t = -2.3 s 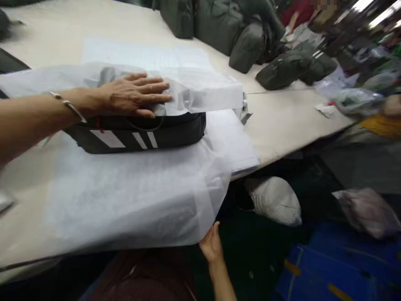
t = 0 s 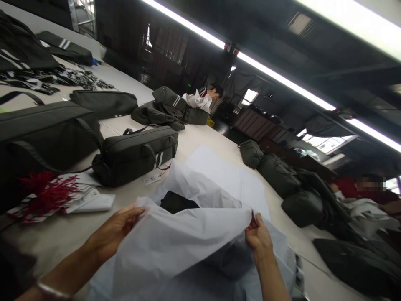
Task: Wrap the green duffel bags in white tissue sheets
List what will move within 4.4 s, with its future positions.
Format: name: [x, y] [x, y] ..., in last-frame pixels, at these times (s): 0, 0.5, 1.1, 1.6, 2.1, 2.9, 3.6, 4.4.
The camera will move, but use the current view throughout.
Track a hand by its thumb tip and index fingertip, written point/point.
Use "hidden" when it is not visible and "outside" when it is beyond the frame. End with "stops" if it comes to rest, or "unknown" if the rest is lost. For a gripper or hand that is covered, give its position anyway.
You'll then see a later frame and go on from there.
white tissue sheet: [188, 238] [206, 219] [201, 206] [197, 204] [209, 208] [226, 205] [220, 204] [219, 216]
left hand: [147, 208]/[148, 203] [176, 230]/[193, 193] [183, 158]/[180, 159] [243, 205]/[246, 188] [241, 200]/[238, 201] [266, 222]/[267, 200] [267, 204]/[263, 199] [253, 203]/[247, 203]
right hand: [254, 212]/[254, 214] [255, 213]/[254, 214] [257, 215]/[255, 214] [257, 210]/[254, 211] [286, 262]/[312, 265] [294, 250]/[311, 257] [265, 205]/[265, 208] [295, 267]/[286, 279]

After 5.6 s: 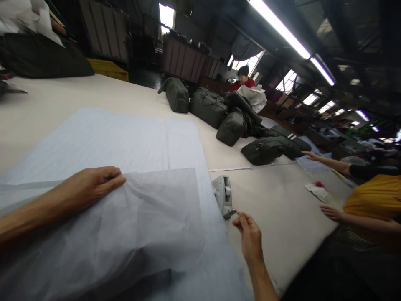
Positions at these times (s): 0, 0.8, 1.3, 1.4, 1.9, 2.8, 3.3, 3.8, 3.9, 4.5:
white tissue sheet: [100, 234] [115, 234] [18, 278] [13, 286] outside outside outside hidden hidden outside
piece of clear tape: [236, 213] [241, 213] [213, 186] [202, 174] [116, 190] hidden hidden hidden hidden hidden
left hand: [127, 179]/[115, 187] [127, 179]/[118, 183] [119, 183]/[119, 186] [117, 185]/[120, 186] [119, 182]/[117, 180] [121, 184]/[123, 172] outside outside outside outside

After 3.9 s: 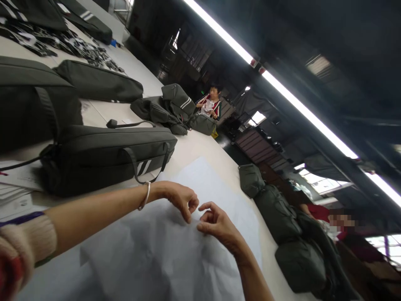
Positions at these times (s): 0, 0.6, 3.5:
green duffel bag with white stripes: [166, 263] [166, 263] [192, 270]
white tissue sheet: [166, 255] [162, 242] [193, 259]
left hand: [189, 224]/[189, 215] [196, 213]/[197, 209] [200, 232]/[200, 227]
right hand: [198, 229]/[199, 213] [205, 213]/[207, 209] unknown

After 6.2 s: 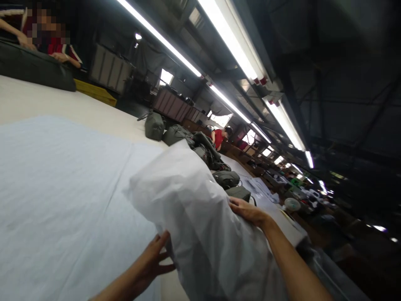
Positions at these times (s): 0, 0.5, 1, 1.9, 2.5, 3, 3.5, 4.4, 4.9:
green duffel bag with white stripes: [210, 234] [202, 206] [202, 206] [202, 206] [202, 206] [202, 206] hidden hidden hidden
white tissue sheet: [204, 222] [202, 202] [202, 202] [202, 202] [202, 202] [202, 202] [202, 202] hidden hidden
white tissue sheet: hidden [131, 204] [131, 204] [131, 204] [131, 204] [131, 204] [131, 204] [114, 181] [115, 185]

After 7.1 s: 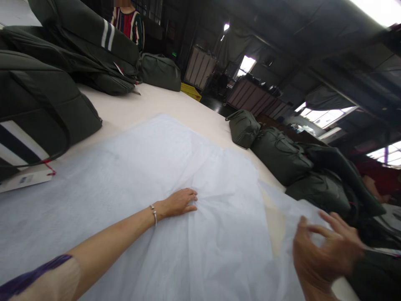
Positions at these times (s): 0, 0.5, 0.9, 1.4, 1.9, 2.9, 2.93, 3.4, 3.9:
white tissue sheet: [229, 224] [231, 220] [220, 211] [234, 220] [234, 220] [234, 220] [234, 220] [234, 220] hidden
left hand: [195, 208]/[197, 201] [207, 202]/[213, 194] [173, 174]/[177, 169] [185, 206]/[193, 196] unknown

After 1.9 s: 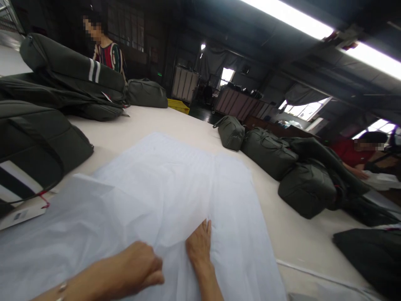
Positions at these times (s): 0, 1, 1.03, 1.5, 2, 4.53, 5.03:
white tissue sheet: [117, 225] [115, 227] [115, 227] [115, 226] [113, 225] [124, 244] [124, 244]
white tissue sheet: [232, 230] [232, 230] [232, 230] [232, 230] hidden [228, 250] [228, 250]
right hand: [194, 229]/[192, 216] [193, 218]/[198, 204] [192, 218]/[198, 204] [196, 221]/[197, 205] unknown

